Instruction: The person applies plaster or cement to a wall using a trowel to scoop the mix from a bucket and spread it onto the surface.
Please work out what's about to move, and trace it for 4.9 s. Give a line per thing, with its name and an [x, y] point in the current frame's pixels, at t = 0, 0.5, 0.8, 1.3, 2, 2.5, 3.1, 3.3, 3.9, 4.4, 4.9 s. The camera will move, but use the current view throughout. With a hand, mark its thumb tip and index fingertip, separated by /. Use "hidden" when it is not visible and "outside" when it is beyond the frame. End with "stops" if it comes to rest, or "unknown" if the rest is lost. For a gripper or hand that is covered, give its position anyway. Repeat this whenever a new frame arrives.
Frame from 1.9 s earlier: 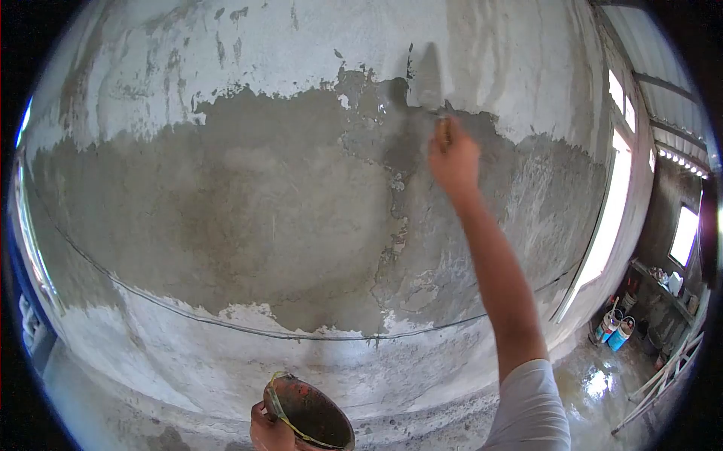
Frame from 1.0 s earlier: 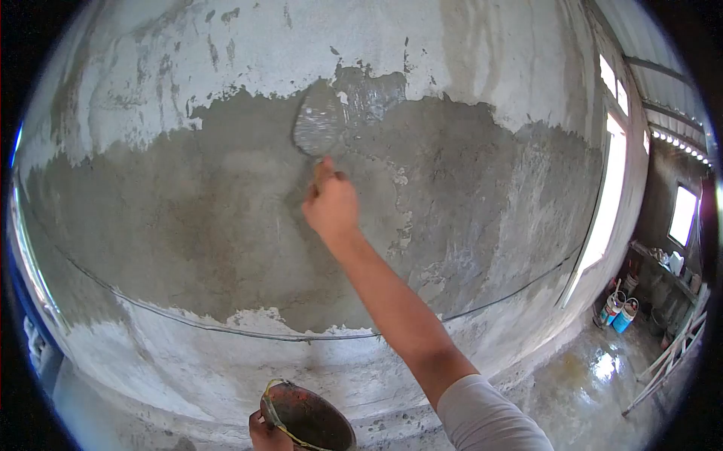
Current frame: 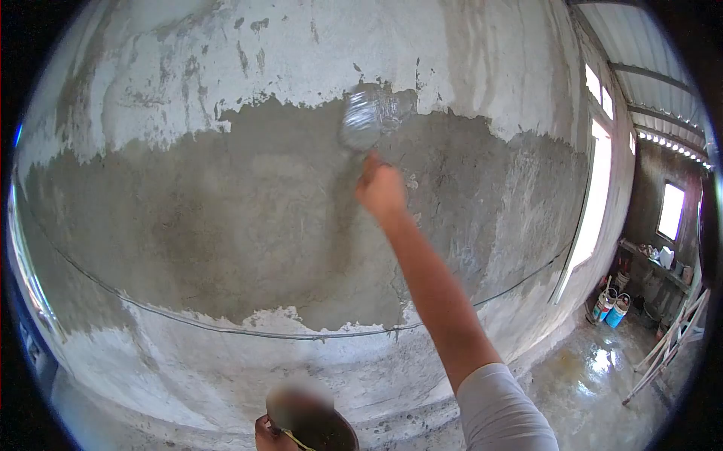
metal trowel with wooden handle: [361, 127] [342, 381] [325, 419] [352, 432] [388, 342] [439, 137] [381, 165] [387, 144] [396, 116] [401, 135] [377, 191]
orange mortar bucket with yellow handle: [313, 422] [303, 423] [307, 411] [339, 405] [352, 378] [363, 374] [357, 393] [346, 393] [341, 398] [341, 401] [353, 402]
left hand: [279, 418]/[270, 419] [278, 416]/[267, 412] [285, 409]/[271, 395] [312, 402]/[304, 384] [322, 378]/[310, 364] [333, 368]/[321, 366] [328, 385]/[316, 383] [322, 386]/[308, 385] [314, 389]/[304, 393] [310, 396]/[301, 395] [322, 401]/[312, 400]
right hand: [363, 181]/[369, 154] [386, 371]/[373, 359] [351, 404]/[353, 401] [366, 407]/[374, 409] [433, 338]/[429, 353] [467, 172]/[452, 182] [421, 198]/[415, 180] [418, 191]/[416, 169] [407, 164]/[413, 141] [413, 186]/[419, 162] [401, 237]/[400, 216]

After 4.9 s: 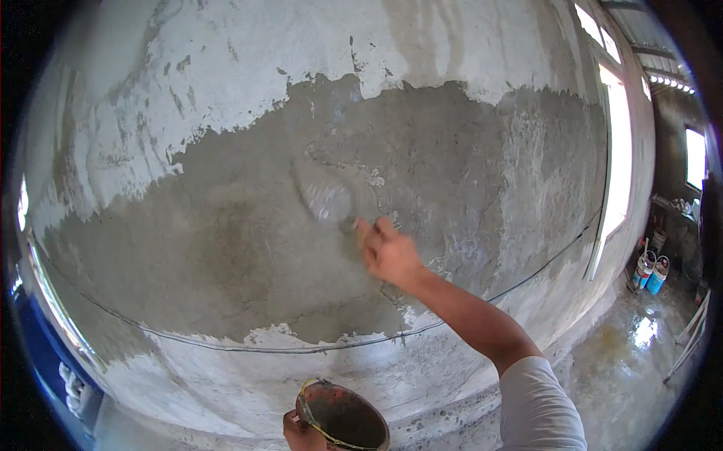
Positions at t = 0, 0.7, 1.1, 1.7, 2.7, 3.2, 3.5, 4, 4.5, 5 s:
metal trowel with wooden handle: [329, 200] [367, 349] hidden hidden [354, 426] [365, 369] [358, 258] [364, 156] [352, 154] [350, 149]
orange mortar bucket with yellow handle: [342, 417] [376, 416] [383, 412] [392, 407] [352, 411] [326, 393] [327, 386] [356, 400] [340, 408] [337, 415]
left hand: [311, 416]/[300, 415] [347, 428]/[333, 424] unknown
right hand: [367, 246]/[360, 223] [412, 365]/[400, 350] unknown

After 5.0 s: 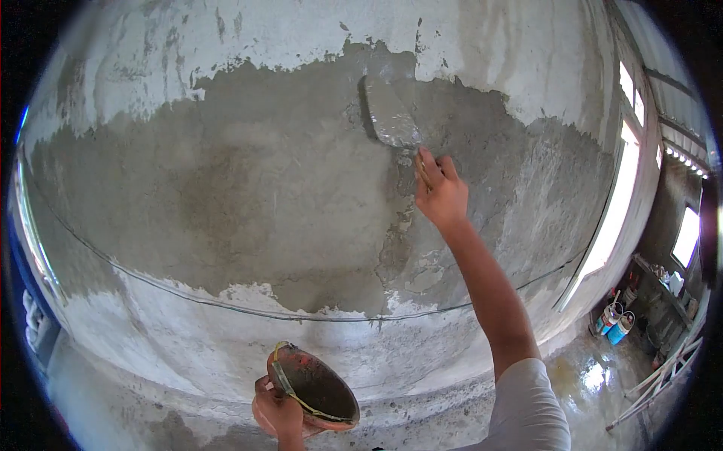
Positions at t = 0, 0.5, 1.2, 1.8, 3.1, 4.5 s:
metal trowel with wooden handle: [394, 122] [385, 138] [360, 158] [341, 214] [311, 418] [367, 341]
orange mortar bucket with yellow handle: [313, 390] [314, 390] [311, 393] [321, 390] [317, 395] [332, 361]
left hand: [287, 383]/[272, 381] [290, 379]/[276, 381] [285, 385]/[272, 386] [288, 382]/[277, 382] [290, 399]/[279, 378] [305, 356]/[292, 342]
right hand: [426, 179]/[424, 153] [420, 196]/[414, 173] [394, 211]/[388, 184] [391, 253]/[375, 233] [351, 410]/[343, 416] [414, 349]/[406, 361]

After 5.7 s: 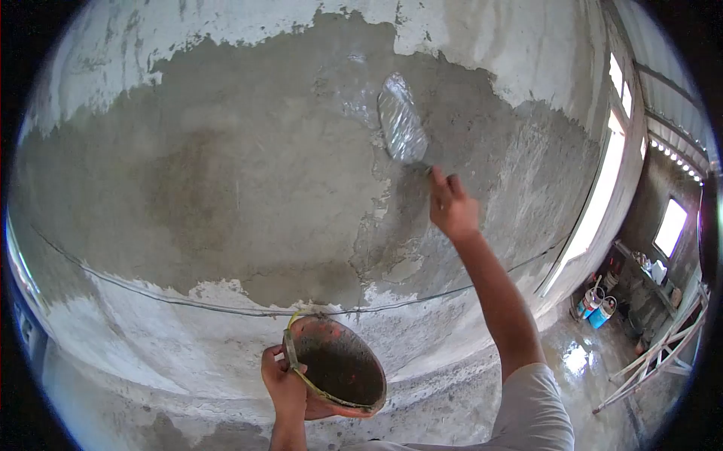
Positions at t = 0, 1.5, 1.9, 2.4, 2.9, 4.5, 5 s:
metal trowel with wooden handle: [404, 133] [353, 107] [340, 129] [371, 162] [398, 226] hidden hidden
orange mortar bucket with yellow handle: [336, 366] [295, 389] [292, 390] [306, 391] [324, 389] [319, 406] [283, 420]
left hand: [303, 369]/[285, 350] [262, 384]/[251, 381] [257, 384]/[245, 381] [273, 390]/[258, 379] [294, 384]/[279, 380] [284, 403]/[281, 401] unknown
right hand: [436, 195]/[437, 173] [382, 177]/[384, 143] [376, 200]/[370, 169] [409, 224]/[399, 200] [428, 267]/[427, 248] [386, 432]/[386, 425] unknown

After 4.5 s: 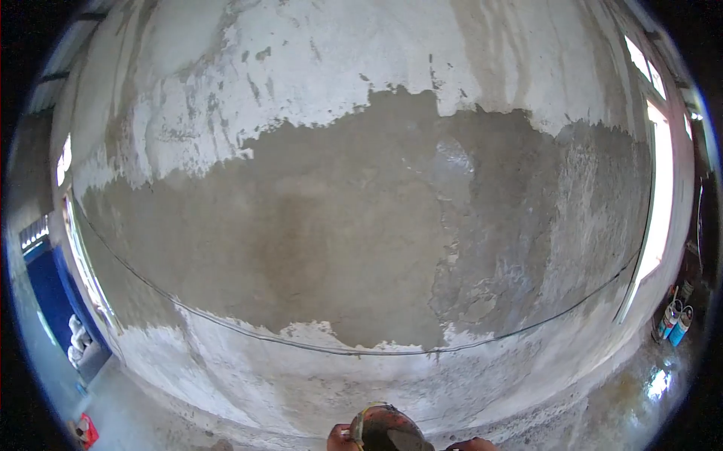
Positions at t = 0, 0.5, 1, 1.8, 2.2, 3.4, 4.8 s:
metal trowel with wooden handle: hidden hidden outside outside outside [224, 441] [214, 366]
orange mortar bucket with yellow handle: [389, 432] [351, 442] [314, 449] [297, 443] [252, 439] [216, 416] [186, 371]

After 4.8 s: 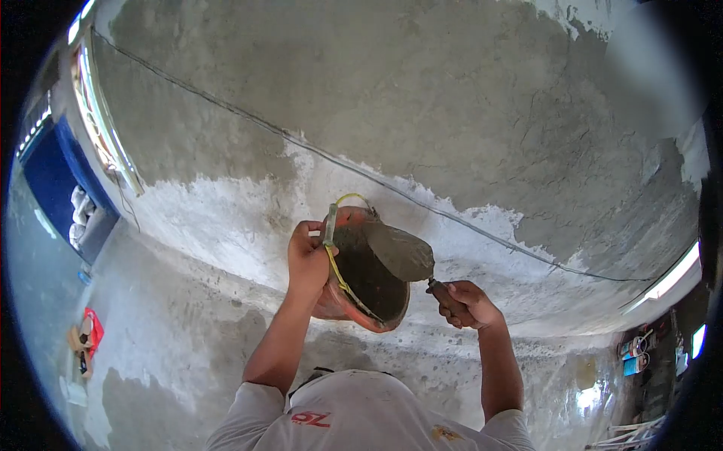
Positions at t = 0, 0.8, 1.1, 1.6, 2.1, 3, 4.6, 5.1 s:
metal trowel with wooden handle: [407, 257] [604, 47] [583, 35] [543, 44] [523, 66] [596, 52] [470, 258] [563, 101]
orange mortar bucket with yellow handle: [361, 271] [366, 271] [359, 290] [334, 296] [341, 299] [356, 296] [394, 306] [371, 308]
left hand: [333, 249]/[326, 227] [332, 261]/[321, 237] [324, 276]/[313, 255] [300, 287]/[290, 272] [300, 291]/[288, 278] [319, 284]/[307, 279] [359, 306]/[347, 296] [337, 311]/[323, 304]
right hand: [451, 286]/[433, 294] [615, 112]/[593, 106] [582, 84]/[592, 80] [549, 108]/[557, 83] [524, 130]/[537, 102] [602, 110]/[611, 93] [498, 298]/[498, 280] [551, 157]/[563, 140]

